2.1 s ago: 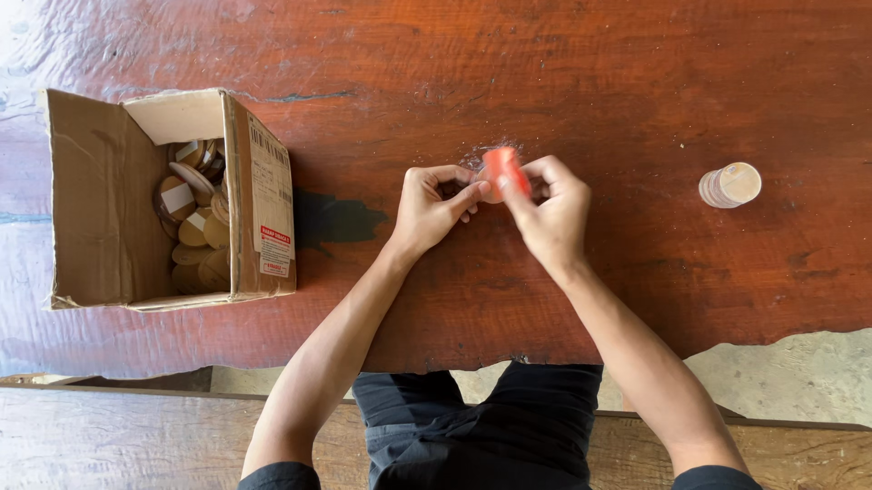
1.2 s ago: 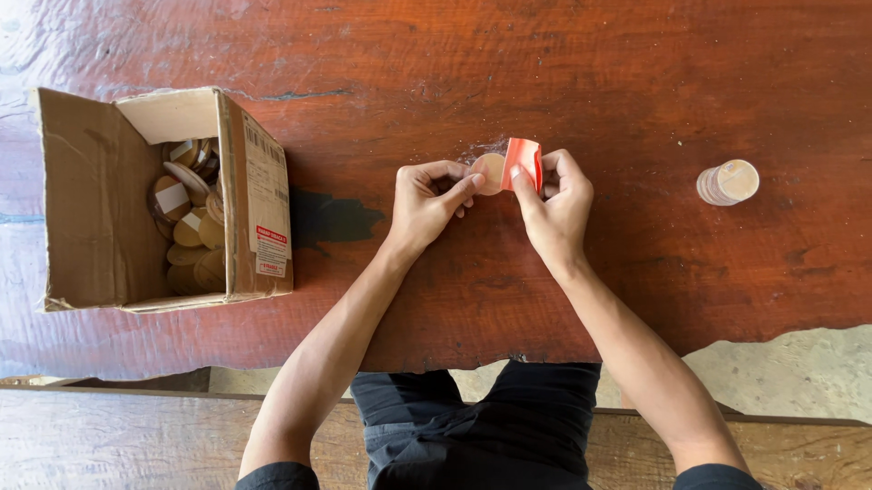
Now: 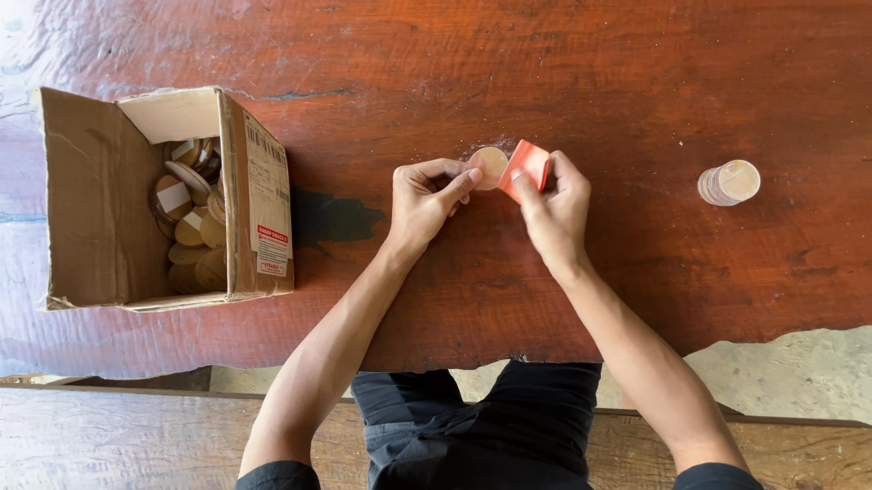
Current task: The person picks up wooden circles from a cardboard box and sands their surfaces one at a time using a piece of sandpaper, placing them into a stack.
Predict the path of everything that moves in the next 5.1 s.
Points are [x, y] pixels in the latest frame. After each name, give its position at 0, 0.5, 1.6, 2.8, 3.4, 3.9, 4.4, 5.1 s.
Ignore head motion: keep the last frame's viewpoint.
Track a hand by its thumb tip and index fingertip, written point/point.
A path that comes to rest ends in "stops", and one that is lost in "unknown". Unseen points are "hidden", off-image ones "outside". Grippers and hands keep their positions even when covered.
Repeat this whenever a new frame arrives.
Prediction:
folded red sandpaper: [526, 169] [526, 170] [533, 152] stops
wooden circle: [488, 167] [490, 168] [749, 174] hidden [742, 191] stops
left hand: [478, 172]/[477, 174] [481, 174]/[480, 174] [723, 176]/[743, 172] [723, 224]/[778, 157] [334, 174]/[347, 144] [206, 234]/[213, 228] [224, 227]/[215, 210] [161, 235]/[166, 222]
right hand: [515, 175]/[526, 184] [515, 174]/[526, 183] [528, 155]/[545, 176] [530, 161]/[550, 187] stops

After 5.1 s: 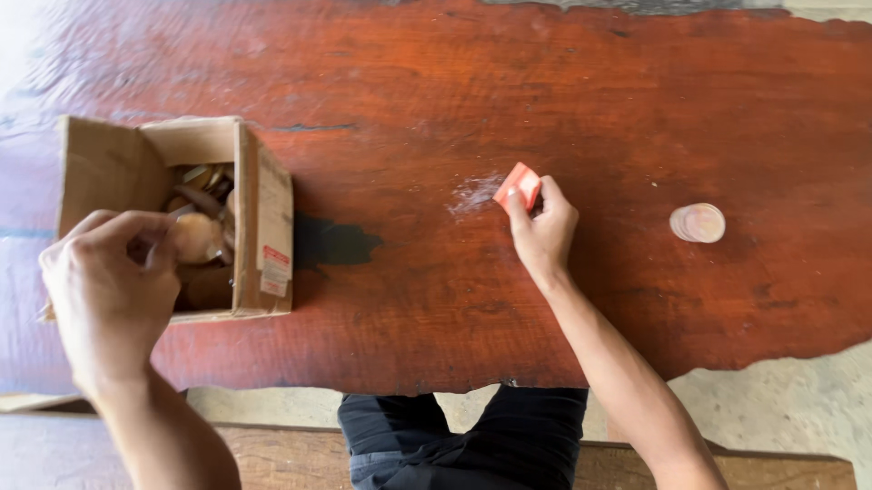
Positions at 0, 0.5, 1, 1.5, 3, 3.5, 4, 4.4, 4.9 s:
folded red sandpaper: [519, 186] [515, 189] [519, 190] [531, 192] [528, 193] [508, 204] [499, 212] [500, 212] [491, 215]
wooden circle: [195, 238] [178, 213] [197, 197] [487, 185] stops
left hand: [167, 246]/[174, 234] [158, 212]/[156, 218] [184, 193]/[178, 192] [479, 188]/[478, 189] [477, 193]/[472, 197] stops
right hand: [515, 194]/[528, 215] [512, 193]/[527, 216] [516, 190]/[530, 215] [529, 187]/[527, 206] [518, 188]/[513, 210] [497, 198]/[501, 221] [491, 202]/[495, 224] [488, 200]/[497, 230] [481, 201]/[492, 231]

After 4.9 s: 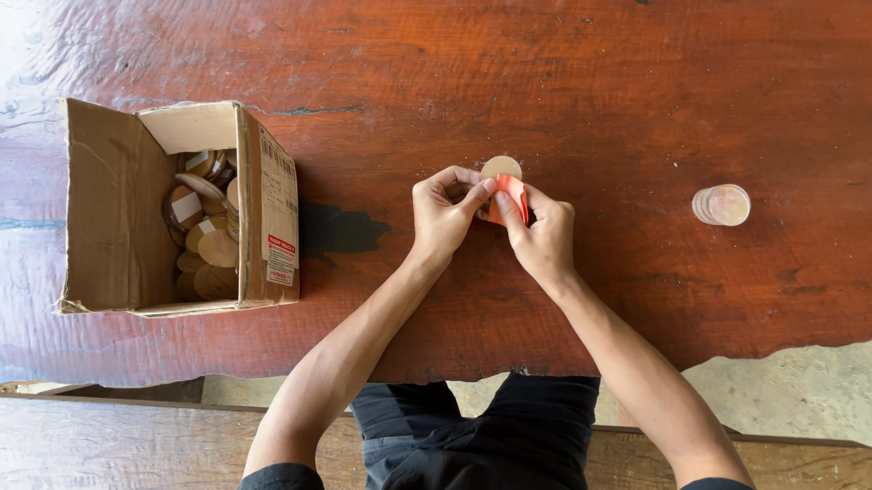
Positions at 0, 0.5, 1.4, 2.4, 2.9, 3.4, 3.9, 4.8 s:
folded red sandpaper: [507, 199] [514, 195] [528, 188] [525, 188] [513, 194] [519, 189] [525, 184] [535, 179]
right hand: [496, 184]/[508, 216] [506, 187]/[513, 215] [518, 184]/[523, 211] [517, 183]/[517, 201] [502, 186]/[517, 216] [506, 181]/[519, 211] [509, 179]/[526, 210] [516, 175]/[535, 208]

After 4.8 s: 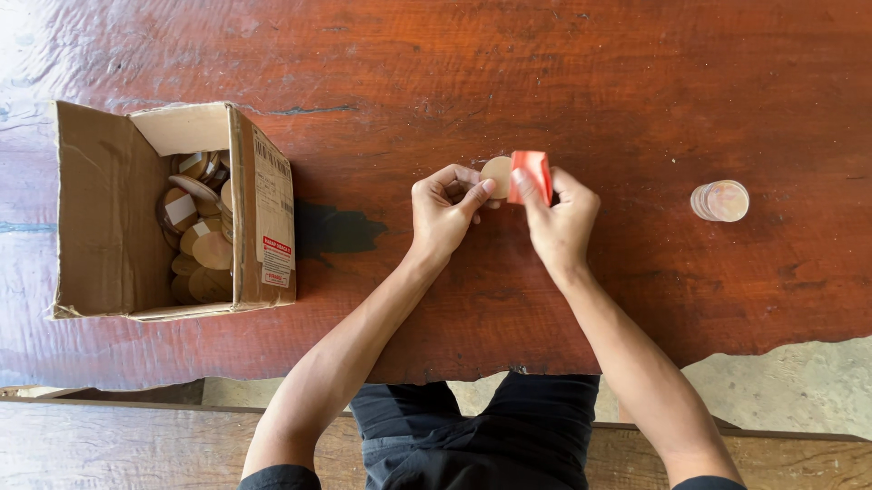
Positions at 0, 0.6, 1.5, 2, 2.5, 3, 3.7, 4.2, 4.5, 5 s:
folded red sandpaper: [530, 177] [531, 177] [513, 185] [515, 182] [527, 177] [538, 168] [513, 181] [531, 171] [513, 182] [527, 173]
wooden circle: [499, 177] [500, 179] [493, 177] [491, 176] [503, 185] [505, 183] [504, 199] [507, 189] stops
right hand: [511, 173]/[531, 205] [514, 174]/[535, 202] [505, 177]/[528, 203] [502, 179]/[525, 203] [509, 172]/[526, 181] [522, 166]/[539, 175] [503, 174]/[521, 179] [516, 171]/[532, 176] [503, 177]/[520, 181] [509, 171]/[528, 178]

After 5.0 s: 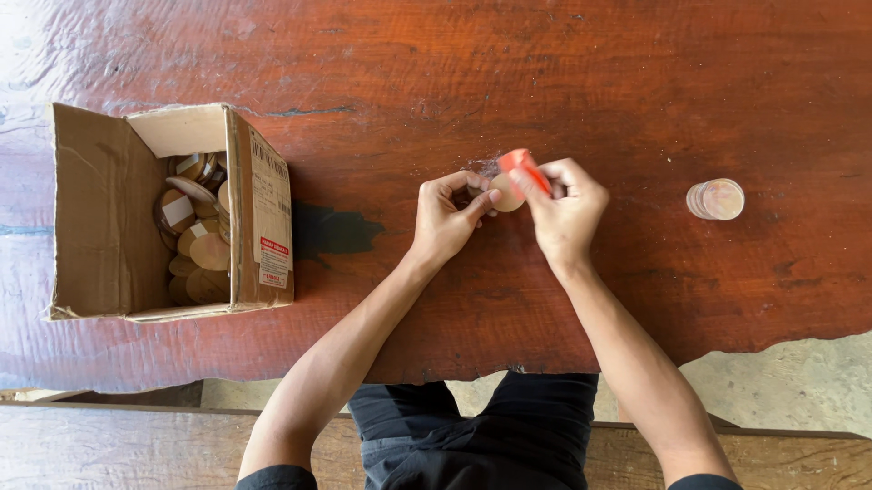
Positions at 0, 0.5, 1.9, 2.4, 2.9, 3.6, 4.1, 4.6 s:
folded red sandpaper: [525, 171] [532, 168] [506, 192] [511, 183] [526, 173] [508, 188] [513, 189] [525, 181]
wooden circle: [507, 192] [508, 191] [509, 211] [509, 207] [505, 194] [493, 171] stops
left hand: [499, 190]/[495, 191] [500, 193]/[497, 193] [503, 203]/[498, 201] [502, 202]/[497, 201] [497, 193]/[494, 193] [486, 181]/[483, 181] stops
right hand: [506, 169]/[525, 176] [517, 167]/[535, 175] [500, 186]/[516, 191] [498, 184]/[517, 187] [511, 172]/[527, 180] [500, 183]/[516, 195] [504, 184]/[515, 200] [515, 178]/[526, 199]

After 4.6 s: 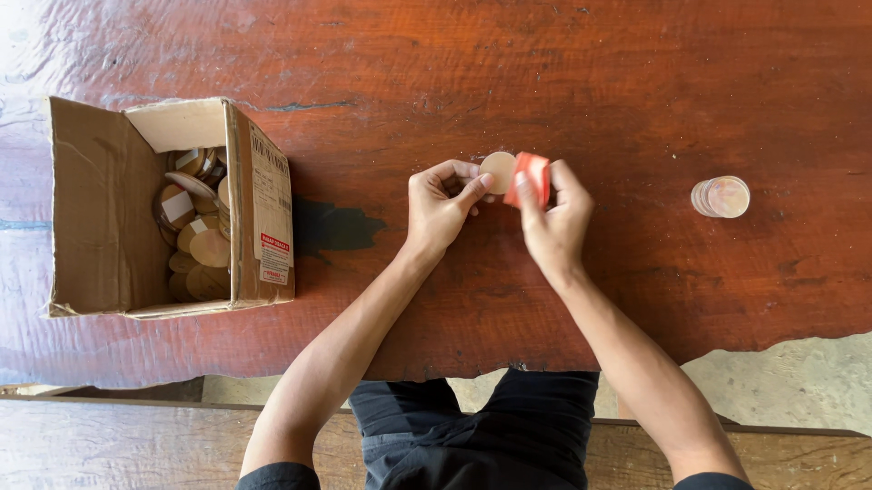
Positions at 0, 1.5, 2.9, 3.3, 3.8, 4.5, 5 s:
folded red sandpaper: [529, 178] [505, 194] [533, 167] stops
wooden circle: [499, 171] [497, 166] [743, 195] hidden hidden [744, 201] [744, 201]
left hand: [490, 175]/[485, 176] [486, 174]/[481, 175] [728, 191]/[728, 195] [728, 196]/[773, 191] [728, 197]/[762, 215] [441, 195]/[444, 179] [221, 251]/[220, 222]
right hand: [519, 175]/[529, 196] [500, 186]/[511, 210] [533, 170]/[544, 190] [534, 169]/[553, 197] [530, 167]/[547, 198] [533, 169]/[546, 192] [532, 170]/[548, 200]

